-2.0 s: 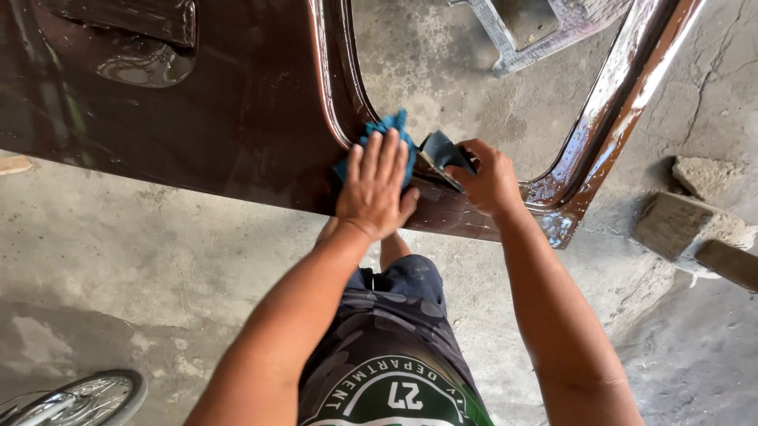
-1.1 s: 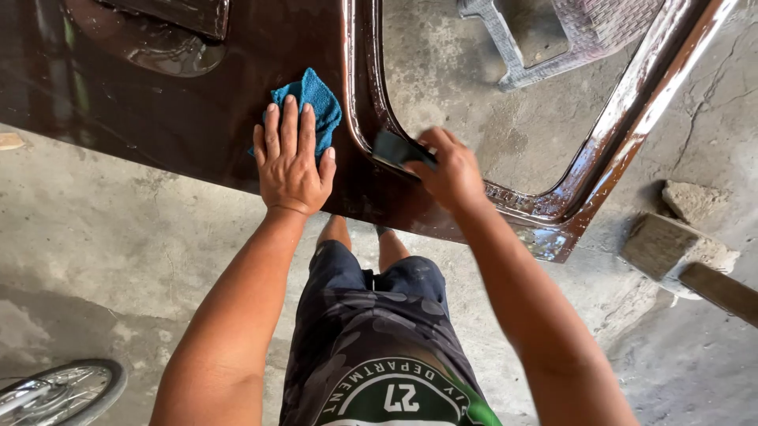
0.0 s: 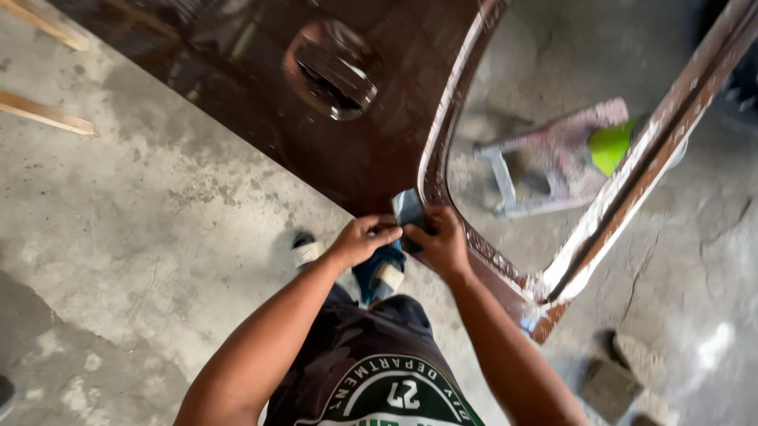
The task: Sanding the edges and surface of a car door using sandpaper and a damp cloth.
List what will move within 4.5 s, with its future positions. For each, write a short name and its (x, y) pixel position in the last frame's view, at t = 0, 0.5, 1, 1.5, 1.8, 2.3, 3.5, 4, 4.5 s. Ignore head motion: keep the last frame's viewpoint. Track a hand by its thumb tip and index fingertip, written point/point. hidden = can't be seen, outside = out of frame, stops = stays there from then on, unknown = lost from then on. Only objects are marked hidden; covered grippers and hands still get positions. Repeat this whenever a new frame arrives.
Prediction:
blue cloth: (377, 265) (193, 247) outside outside outside outside outside outside outside
folded dark gray sandpaper: (410, 213) (185, 188) outside outside outside outside outside outside outside
left hand: (398, 233)/(394, 219) (186, 195)/(203, 200) outside outside outside outside outside outside outside
right hand: (411, 225)/(424, 211) (187, 202)/(196, 183) outside outside outside outside outside outside outside

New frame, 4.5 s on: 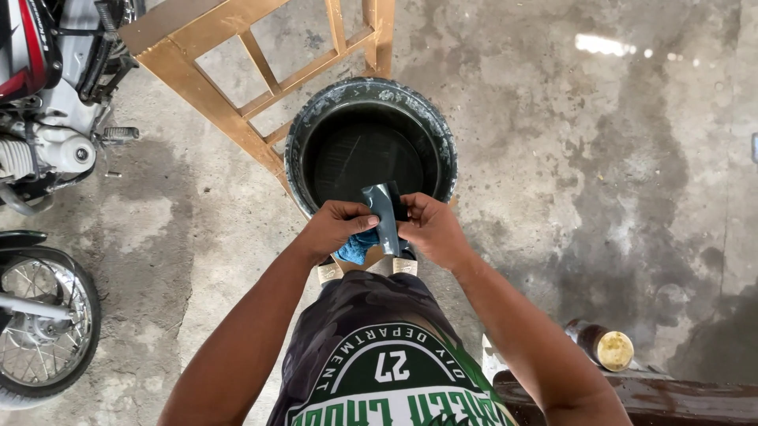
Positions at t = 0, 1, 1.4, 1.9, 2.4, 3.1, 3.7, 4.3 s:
blue cloth: (356, 247) (360, 253) (361, 252) (361, 255) (363, 254) (360, 254) (366, 248) (371, 242)
folded dark gray sandpaper: (384, 215) (387, 222) (388, 220) (394, 227) (390, 226) (390, 225) (394, 217) (390, 209)
left hand: (375, 220)/(380, 221) (375, 227)/(384, 227) (377, 224)/(385, 227) (383, 233)/(386, 238) (380, 230)/(387, 230) (378, 229)/(389, 228) (384, 219)/(389, 218) (385, 209)/(383, 216)
right hand: (396, 224)/(393, 205) (401, 226)/(404, 214) (407, 228)/(406, 211) (415, 220)/(414, 206) (405, 226)/(404, 211) (396, 232)/(394, 214) (400, 224)/(413, 219) (396, 219)/(395, 206)

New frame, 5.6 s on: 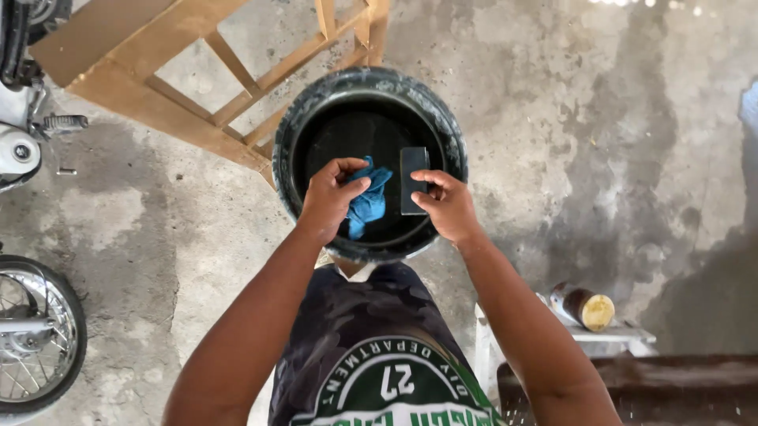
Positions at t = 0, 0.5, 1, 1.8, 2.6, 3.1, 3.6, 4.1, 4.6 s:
blue cloth: (367, 196) (359, 157) (364, 163) (370, 171) (364, 157) (370, 162) (376, 167) (375, 176) (382, 197)
folded dark gray sandpaper: (415, 181) (391, 159) (390, 186) (388, 173) (396, 164) (388, 174) (389, 174) (390, 174) (392, 208)
left hand: (366, 181)/(361, 168) (365, 177)/(368, 161) (375, 185)/(382, 182) (358, 199)/(357, 190) (352, 164)/(331, 144) (358, 197)/(346, 196) (364, 153)/(362, 145) (368, 151)/(371, 160) (387, 178)/(386, 181)
right hand: (413, 196)/(412, 177) (392, 167)/(389, 156) (390, 193)/(385, 178) (390, 182)/(386, 170) (398, 174)/(394, 161) (392, 184)/(387, 173) (378, 168)/(380, 161) (389, 197)/(390, 181) (390, 215)/(398, 204)

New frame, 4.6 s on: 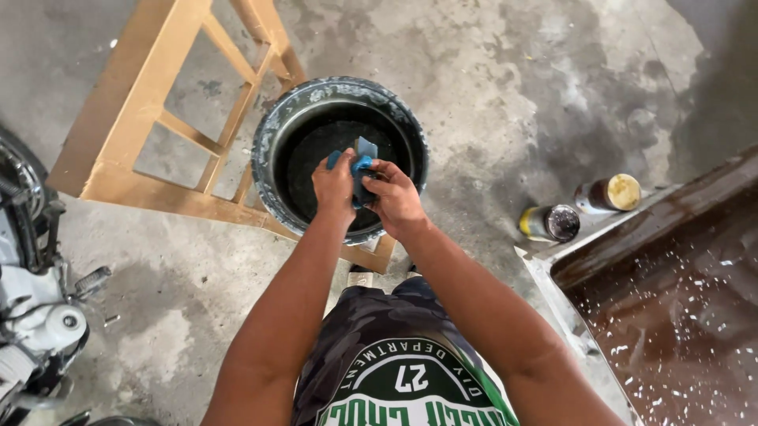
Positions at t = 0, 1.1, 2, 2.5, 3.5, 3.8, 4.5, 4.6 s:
blue cloth: (355, 168) (404, 188) outside outside outside outside outside outside
folded dark gray sandpaper: (366, 169) (442, 192) outside outside outside outside outside outside
left hand: (350, 150)/(352, 155) (413, 167)/(413, 173) outside outside outside outside outside outside
right hand: (367, 176)/(369, 164) (437, 211)/(443, 188) outside outside outside outside outside outside

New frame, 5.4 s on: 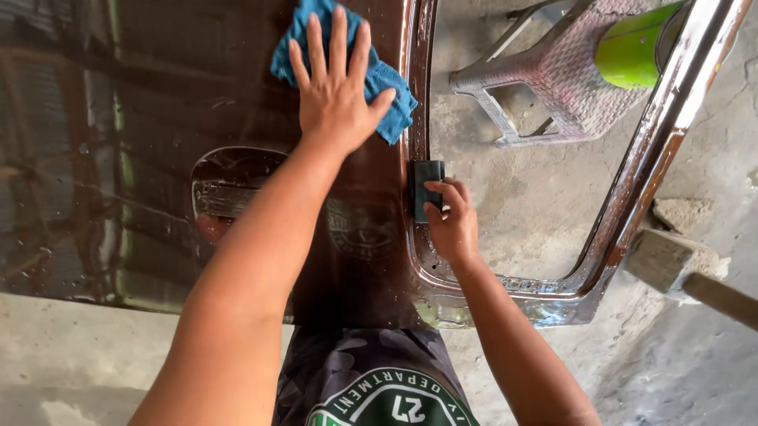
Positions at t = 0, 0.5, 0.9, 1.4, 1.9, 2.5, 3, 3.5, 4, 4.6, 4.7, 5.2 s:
blue cloth: (343, 73) (344, 142) (329, 96) (357, 67) (344, 73) stops
folded dark gray sandpaper: (428, 191) (424, 185) (419, 99) (427, 153) (420, 112) (420, 100) (422, 62) (421, 106) (427, 169) (423, 157) (429, 179) (431, 99)
left hand: (394, 97)/(364, 24) (386, 145)/(355, 96) (380, 91)/(345, 37) (411, 124)/(391, 75) (396, 122)/(379, 68) (400, 123)/(389, 70) stops
right hand: (427, 207)/(427, 186) (427, 202)/(425, 180) (418, 116)/(421, 91) (425, 170)/(426, 142) (421, 129)/(422, 98) (418, 120)/(421, 88) (420, 86)/(423, 54) (422, 122)/(422, 95) (428, 187)/(428, 151) (425, 173)/(425, 136) (429, 193)/(429, 158) (430, 116)/(433, 75)

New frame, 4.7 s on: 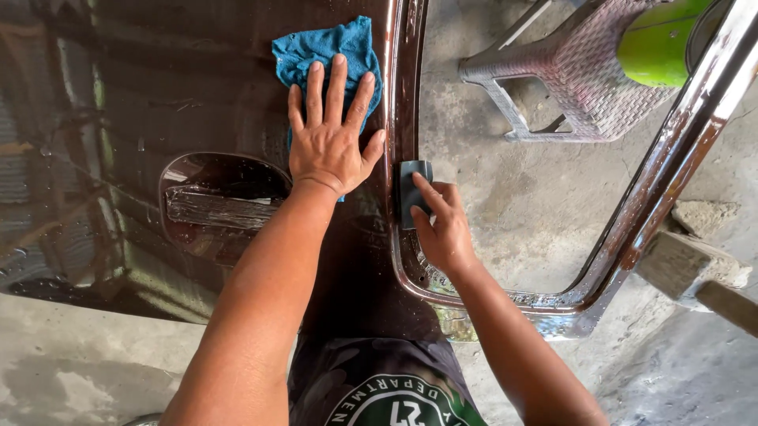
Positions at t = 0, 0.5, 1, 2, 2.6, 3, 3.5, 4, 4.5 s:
folded dark gray sandpaper: (416, 193) (421, 106) (415, 57) (412, 72) (416, 200) (417, 76) (426, 120) (427, 198) (426, 120)
right hand: (415, 207)/(416, 170) (420, 124)/(424, 79) (416, 76)/(421, 29) (413, 94)/(412, 52) (409, 217)/(412, 183) (418, 102)/(420, 56) (420, 143)/(424, 103) (423, 217)/(425, 184) (421, 145)/(425, 104)

